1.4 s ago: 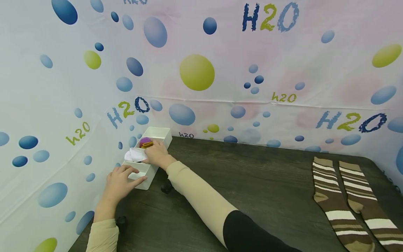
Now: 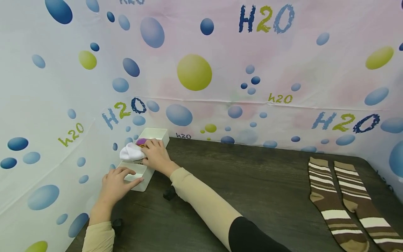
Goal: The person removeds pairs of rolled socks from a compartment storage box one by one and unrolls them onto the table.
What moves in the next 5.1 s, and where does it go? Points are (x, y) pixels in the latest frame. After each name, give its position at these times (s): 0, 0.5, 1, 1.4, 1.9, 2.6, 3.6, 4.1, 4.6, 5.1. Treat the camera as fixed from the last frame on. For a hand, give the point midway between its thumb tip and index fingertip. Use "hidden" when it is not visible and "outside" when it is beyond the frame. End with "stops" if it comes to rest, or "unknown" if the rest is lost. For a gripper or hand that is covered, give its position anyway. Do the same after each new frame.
white sock with black stripes: (132, 152) (131, 148) (138, 150) (152, 149) (169, 151) (200, 152) (216, 164) (215, 175) (223, 182) (228, 182)
left hand: (137, 178) (137, 178) (137, 178) (137, 178) (136, 178) (138, 175) (197, 162) (209, 175) (213, 185) (221, 183)
right hand: (142, 155) (142, 151) (149, 151) (162, 150) (179, 152) (209, 153) (226, 166) (224, 175) (230, 187) (235, 183)

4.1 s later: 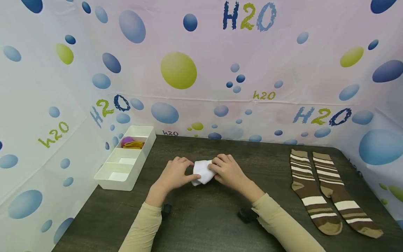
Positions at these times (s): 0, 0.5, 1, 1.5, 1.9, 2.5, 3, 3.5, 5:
white sock with black stripes: (203, 172) (211, 177) (215, 178) (217, 179) (215, 178) (214, 178) (217, 184) (220, 182) (219, 174)
left hand: (196, 172) (201, 181) (208, 179) (213, 185) (206, 188) (211, 199) (215, 206) stops
right hand: (211, 171) (218, 183) (222, 178) (216, 175) (218, 174) (217, 170) (218, 178) (214, 165) (207, 157)

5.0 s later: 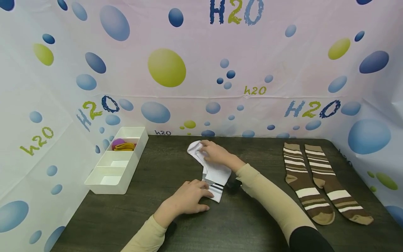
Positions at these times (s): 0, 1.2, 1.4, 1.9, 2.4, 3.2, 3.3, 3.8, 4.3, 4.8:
white sock with black stripes: (213, 172) (208, 173) (208, 172) (213, 173) (220, 173) (226, 180) (226, 180) (229, 182) (237, 181) (251, 180)
white sock with black stripes: hidden hidden hidden hidden (224, 187) (218, 189) (217, 190) (217, 186) (226, 183) (241, 180)
left hand: (211, 205) (205, 205) (200, 200) (196, 190) (200, 177) (212, 166) (214, 166) (224, 164) (235, 162) (249, 160)
right hand: (201, 155) (196, 157) (203, 154) (223, 157) (240, 168) (248, 198) (247, 201) (243, 209) (248, 210) (263, 209)

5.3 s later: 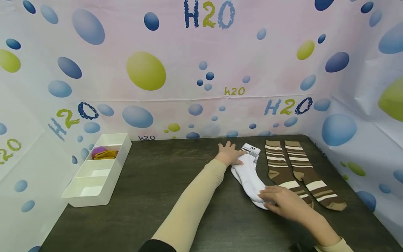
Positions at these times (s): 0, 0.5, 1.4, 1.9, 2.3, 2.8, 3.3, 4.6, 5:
white sock with black stripes: (249, 176) (255, 174) (256, 172) (253, 169) (239, 172) (229, 176) (229, 177) (222, 177) (222, 177)
white sock with black stripes: (237, 175) (243, 173) (252, 180) stops
left hand: (245, 157) (250, 156) (255, 153) (251, 148) (237, 152) (229, 159) (228, 162) (210, 157) (185, 161)
right hand: (261, 202) (264, 199) (266, 193) (264, 189) (250, 194) (236, 202) (234, 204) (254, 180) (239, 172)

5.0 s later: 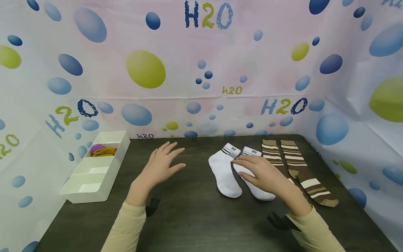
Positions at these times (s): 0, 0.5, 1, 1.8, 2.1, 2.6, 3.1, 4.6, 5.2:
left hand: (184, 158) (153, 167) (124, 163) (97, 178) (97, 182) stops
right hand: (236, 169) (215, 164) (190, 166) (158, 173) (150, 173) (131, 168) (113, 155) (110, 153) (110, 152)

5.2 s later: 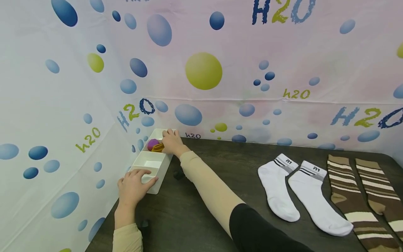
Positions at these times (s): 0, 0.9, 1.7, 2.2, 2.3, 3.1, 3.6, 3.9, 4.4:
rolled purple, red and yellow socks: (156, 146) (156, 140) (169, 150) (182, 163) (185, 164) (203, 174) (206, 179) stops
left hand: (151, 176) (153, 176) (153, 175) (154, 175) (154, 175) (153, 169) (172, 167) (187, 177) (209, 196)
right hand: (162, 149) (163, 141) (176, 151) (190, 164) (193, 165) (210, 176) (212, 185) (213, 187) (209, 179)

